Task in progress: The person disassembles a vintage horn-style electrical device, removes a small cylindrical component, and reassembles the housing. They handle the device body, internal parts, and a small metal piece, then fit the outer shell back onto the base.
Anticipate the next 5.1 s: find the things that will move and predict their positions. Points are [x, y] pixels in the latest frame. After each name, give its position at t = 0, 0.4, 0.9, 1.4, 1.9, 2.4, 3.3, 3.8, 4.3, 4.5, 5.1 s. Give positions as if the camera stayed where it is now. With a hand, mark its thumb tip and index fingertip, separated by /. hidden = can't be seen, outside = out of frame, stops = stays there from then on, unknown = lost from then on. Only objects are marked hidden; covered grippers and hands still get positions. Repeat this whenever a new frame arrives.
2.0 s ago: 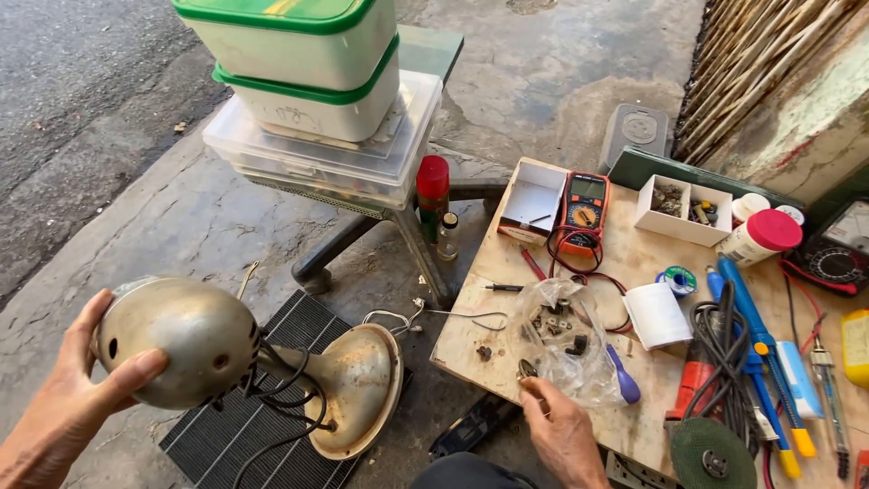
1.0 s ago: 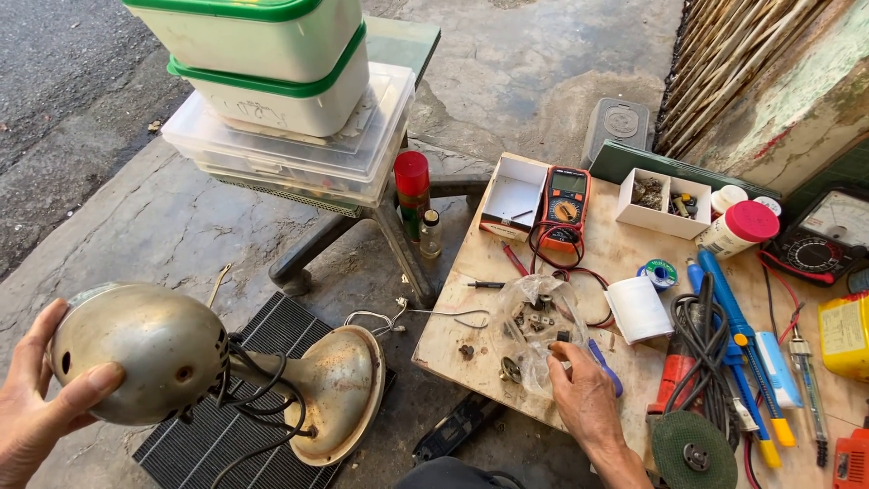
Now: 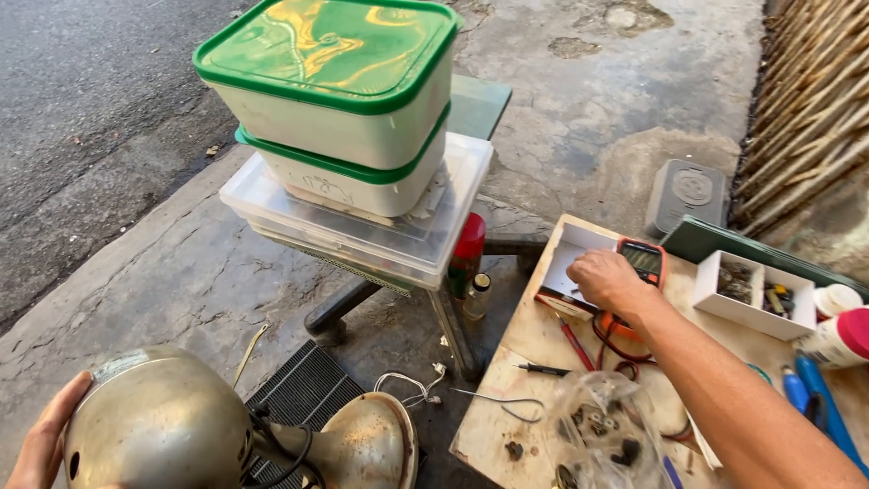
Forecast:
vintage metal device with domed housing and round base: [201, 432] [193, 437] [207, 445] [190, 469] [193, 478] outside outside [189, 487] outside outside outside
long thin screw: [590, 314] [593, 331] [597, 360] [583, 430] outside outside outside outside outside outside outside
left hand: [128, 482]/[84, 380] [127, 480]/[82, 377] [130, 455]/[93, 369] [100, 476]/[74, 383] outside/[78, 385] outside/[74, 386] outside/[65, 401] outside/[66, 401] outside/[66, 401] outside/[66, 398] outside/[71, 403]
right hand: [591, 278]/[585, 284] [581, 279]/[581, 280] [608, 358]/[595, 333] [604, 426]/[599, 379] [605, 449]/[588, 428] outside outside outside outside outside outside

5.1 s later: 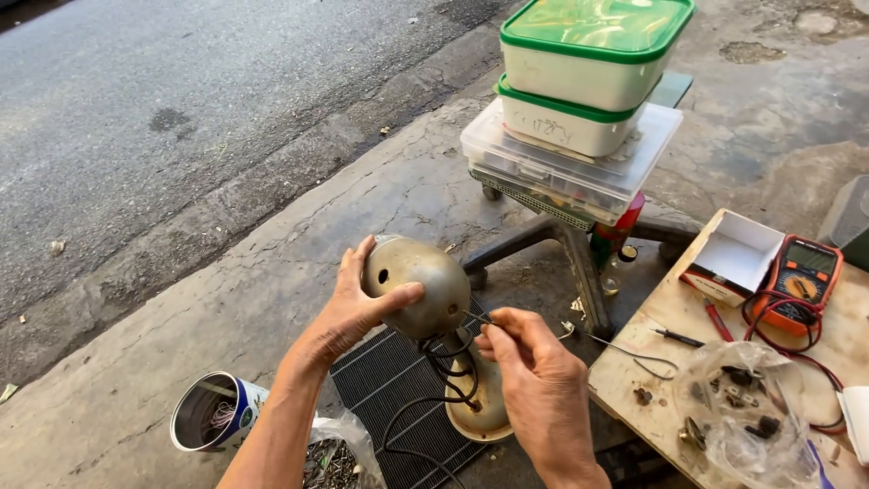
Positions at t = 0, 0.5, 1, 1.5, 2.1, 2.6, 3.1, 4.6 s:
long thin screw: [479, 319] [459, 310] [453, 308] [456, 310] [459, 312] [461, 314] stops
right hand: [490, 333]/[487, 317] [471, 324]/[471, 314] [458, 318]/[456, 306] [460, 325]/[461, 307] [462, 319]/[466, 314] [468, 322]/[469, 326] [470, 318]/[471, 323] [472, 326]/[474, 324]

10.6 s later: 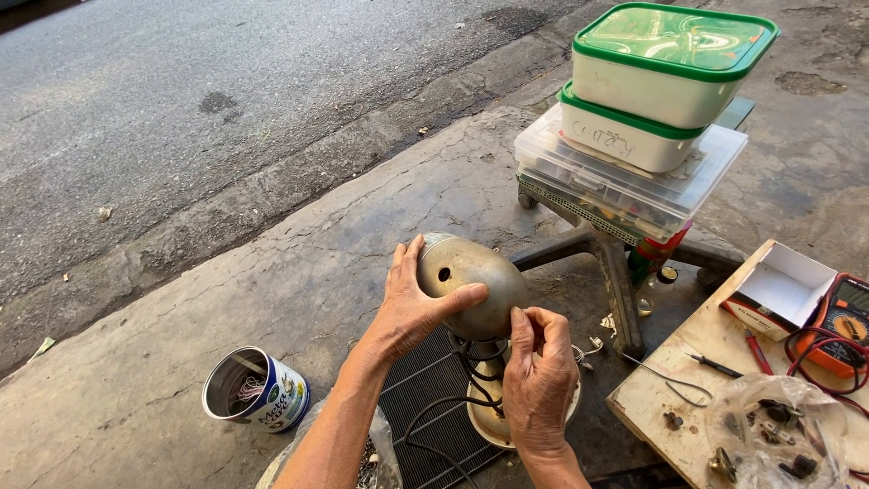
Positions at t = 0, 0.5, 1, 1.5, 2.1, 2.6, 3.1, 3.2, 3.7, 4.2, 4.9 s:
vintage metal device with domed housing and round base: [479, 312] [480, 314] [479, 313] [478, 316] [477, 312] [476, 311] [485, 316] [485, 315] [479, 310] [484, 305] [498, 307]
right hand: [516, 319]/[522, 318] [518, 322]/[521, 327] [519, 317]/[522, 319] [516, 319]/[520, 323] [514, 322]/[516, 316] [514, 320]/[517, 313] [591, 313]/[552, 311] [721, 338]/[646, 330] outside unknown

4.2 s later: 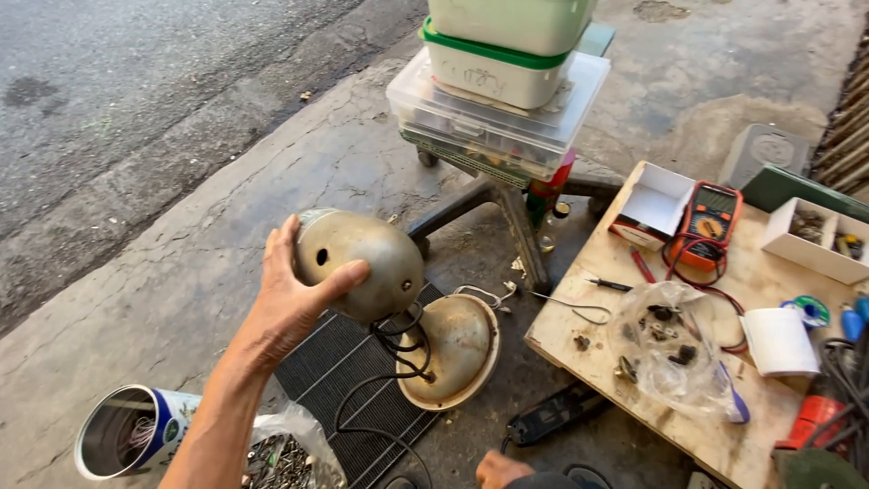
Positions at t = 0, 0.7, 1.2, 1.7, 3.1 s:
purple-handled screwdriver: [735, 398] [735, 398] [714, 378] hidden [545, 347]
crumpled white tissue: outside [688, 465] [663, 439] hidden hidden
left hand: [366, 267]/[294, 218] [370, 262]/[307, 220] [360, 268]/[316, 228] [375, 274]/[299, 223] [362, 278]/[294, 224]

